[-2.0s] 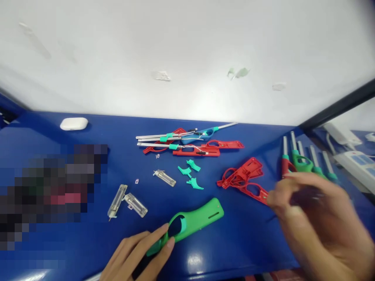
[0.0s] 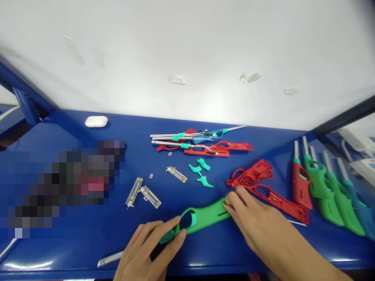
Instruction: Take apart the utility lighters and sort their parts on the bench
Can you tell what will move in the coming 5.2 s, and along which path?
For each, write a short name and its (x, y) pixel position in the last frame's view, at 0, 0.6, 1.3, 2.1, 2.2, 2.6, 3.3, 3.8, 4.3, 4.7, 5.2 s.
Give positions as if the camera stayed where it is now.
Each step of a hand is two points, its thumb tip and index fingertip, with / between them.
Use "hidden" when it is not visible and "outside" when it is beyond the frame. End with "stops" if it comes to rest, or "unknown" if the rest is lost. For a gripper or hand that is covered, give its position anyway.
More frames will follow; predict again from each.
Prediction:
small dark-handled screwdriver: (261, 212) (258, 198) (249, 206) (260, 194) (261, 199) (261, 198) (255, 210) (261, 202) (262, 204) (271, 204) (216, 180)
left hand: (156, 243)/(184, 233) (161, 245)/(182, 233) (163, 250)/(181, 234) (165, 252)/(181, 233) (163, 249)/(181, 233) (163, 249)/(182, 232) (160, 240)/(183, 230) (155, 245)/(184, 233) (154, 244)/(183, 235) (156, 240)/(184, 232) (155, 245)/(185, 233)
right hand: (238, 208)/(223, 207) (299, 183)/(296, 205) (305, 210)/(288, 239) (268, 191)/(267, 183) (267, 197)/(270, 196) (259, 203)/(274, 209) (222, 197)/(229, 211) (237, 202)/(225, 207) (223, 201)/(226, 206) (232, 200)/(225, 202) (175, 184)/(172, 183)

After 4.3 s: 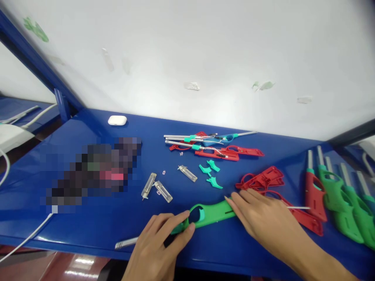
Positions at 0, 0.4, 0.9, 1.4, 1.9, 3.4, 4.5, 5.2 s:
green utility lighter body: (206, 214) (207, 214) (206, 215) (208, 219) (210, 216) (218, 219) (217, 206) (221, 206)
small dark-handled screwdriver: (272, 207) (282, 207) (227, 180) (255, 230) (264, 230) (281, 229) (270, 238) (265, 226)
metal lighter barrel with wires: hidden hidden hidden hidden hidden hidden (140, 241) (148, 239)
left hand: (166, 233)/(194, 228) (169, 230)/(194, 226) (168, 234)/(195, 227) (168, 234)/(188, 224) (161, 237)/(192, 217) (196, 229)/(203, 219) (196, 211)/(209, 199) (208, 211)/(218, 212)
right hand: (233, 201)/(235, 207) (242, 199)/(235, 203) (188, 181)/(184, 180) (232, 226)/(223, 208) (240, 219)/(228, 205) (253, 220)/(237, 200) (242, 228)/(240, 216) (241, 212)/(236, 216)

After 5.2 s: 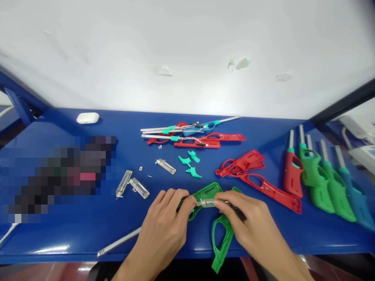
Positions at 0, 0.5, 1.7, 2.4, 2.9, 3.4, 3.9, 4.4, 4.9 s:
green utility lighter body: (203, 196) (198, 194) (194, 201) (194, 201) (194, 201) (196, 198) (194, 201) stops
small dark-handled screwdriver: (238, 212) (248, 202) (214, 216) (231, 199) (241, 188) (226, 205) (226, 202) stops
clear fuel tank: (208, 203) (221, 187) (181, 216) (175, 191) (172, 179) stops
teal plastic trigger: (185, 204) (185, 204) (185, 204) (185, 204) (185, 204) (185, 204) (182, 204) (152, 171) (152, 171)
metal lighter barrel with wires: (124, 239) (120, 240) (146, 225) (146, 225) (146, 225) (113, 244) (120, 218) (114, 219) (143, 211)
left hand: (184, 203)/(195, 203) (178, 198)/(192, 196) (162, 216)/(170, 222) (135, 181)/(141, 184) (137, 178)/(147, 171) (169, 207)/(178, 199) (157, 210)/(174, 202) (167, 197)/(173, 185) (154, 212)/(164, 201)
right hand: (217, 200)/(212, 205) (232, 188)/(227, 189) (190, 211)/(187, 212) unknown

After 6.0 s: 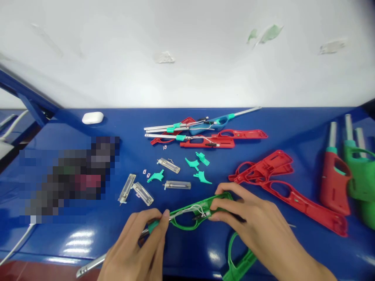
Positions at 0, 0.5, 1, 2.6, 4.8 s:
green utility lighter body: (198, 212) (198, 211) (196, 209) (208, 186) (212, 174)
green casing cover half: (239, 259) (239, 259) (239, 259) (263, 209) (246, 190)
small dark-handled screwdriver: (258, 222) (258, 220) (259, 219) hidden (286, 247)
metal lighter barrel with wires: (146, 231) (142, 232) (153, 203) (177, 138) (177, 138)
red utility lighter: (335, 182) (335, 182) (335, 182) (335, 182) (211, 233)
left hand: (157, 230)/(170, 217) (163, 223)/(174, 218) (154, 200)/(164, 197) (258, 244)/(258, 207) unknown

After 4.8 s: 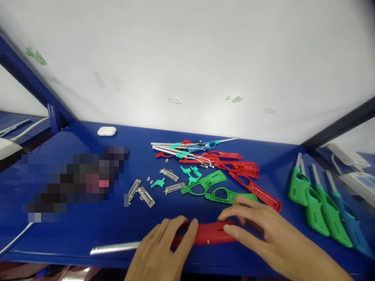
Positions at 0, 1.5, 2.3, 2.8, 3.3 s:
small dark-handled screwdriver: (253, 229) (240, 212) (237, 213) (228, 205) (255, 214)
red utility lighter: (202, 233) (204, 222) (205, 222) hidden hidden
right hand: (227, 232)/(220, 223) (280, 205)/(265, 236) (274, 215)/(256, 238) (238, 210)/(237, 211) (241, 210)/(256, 209)

